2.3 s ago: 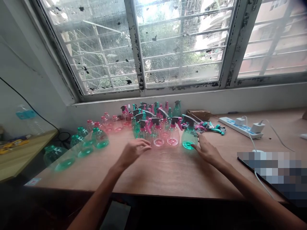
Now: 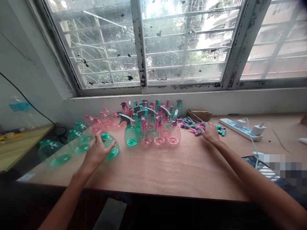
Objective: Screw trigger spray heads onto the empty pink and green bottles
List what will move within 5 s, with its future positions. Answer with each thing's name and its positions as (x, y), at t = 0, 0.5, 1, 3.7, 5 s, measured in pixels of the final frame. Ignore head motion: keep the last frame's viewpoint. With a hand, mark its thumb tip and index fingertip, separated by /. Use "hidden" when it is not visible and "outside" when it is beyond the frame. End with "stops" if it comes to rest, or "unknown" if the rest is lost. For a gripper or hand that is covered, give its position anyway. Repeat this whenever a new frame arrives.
ribbed translucent green bottle: (110, 146) (154, 160) (160, 162) (176, 168) (173, 171)
teal and black trigger spray head: (220, 130) (216, 135) (204, 154) (208, 170) (209, 182)
left hand: (116, 141)/(104, 131) (161, 166)/(148, 147) (166, 169)/(156, 149) unknown
right hand: (200, 129)/(202, 125) (210, 138)/(212, 135) (205, 159)/(200, 157) (195, 174)/(191, 166) (195, 181)/(191, 171)

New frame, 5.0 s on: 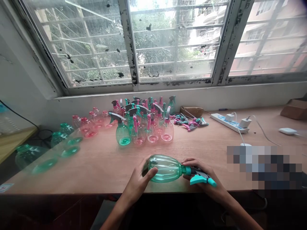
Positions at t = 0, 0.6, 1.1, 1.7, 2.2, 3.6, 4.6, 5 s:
teal and black trigger spray head: (200, 177) (200, 171) (201, 169) (201, 167) stops
left hand: (156, 165)/(157, 155) (160, 189)/(155, 153) (162, 188)/(155, 153) (163, 191)/(154, 151) (164, 190)/(153, 151) (163, 183)/(155, 152) (162, 186)/(152, 152) (161, 185)/(150, 151)
right hand: (187, 177)/(184, 167) (185, 174)/(185, 173) (186, 173)/(185, 169) (188, 170)/(185, 171) stops

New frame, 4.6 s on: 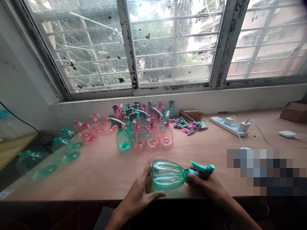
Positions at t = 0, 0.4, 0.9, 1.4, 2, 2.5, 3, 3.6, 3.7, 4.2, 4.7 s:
left hand: (162, 192)/(152, 157) (161, 191)/(150, 157) (164, 199)/(150, 158) (164, 199)/(153, 159) (161, 191)/(153, 158) (159, 189)/(152, 159) (162, 192)/(152, 158) (160, 193)/(152, 158) (159, 189)/(152, 158) (160, 192)/(151, 159) (163, 198)/(153, 159)

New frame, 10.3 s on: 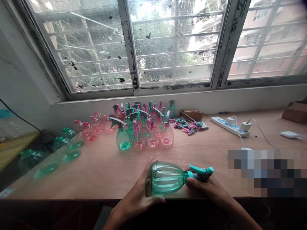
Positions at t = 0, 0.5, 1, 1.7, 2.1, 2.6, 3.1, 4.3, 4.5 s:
left hand: (163, 200)/(153, 157) (161, 198)/(153, 159) (160, 194)/(154, 159) (162, 195)/(154, 158) (163, 196)/(154, 158) (163, 196)/(155, 158) (161, 191)/(153, 157) (163, 198)/(152, 158) (162, 195)/(154, 158)

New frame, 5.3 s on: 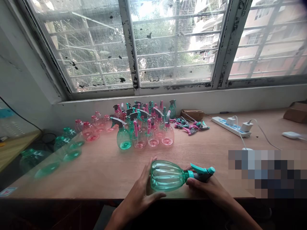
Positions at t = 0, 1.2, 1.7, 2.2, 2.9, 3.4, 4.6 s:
left hand: (163, 193)/(153, 157) (163, 195)/(153, 157) (162, 192)/(152, 156) (163, 194)/(151, 157) (159, 187)/(153, 159) (160, 187)/(154, 157) (163, 192)/(154, 157)

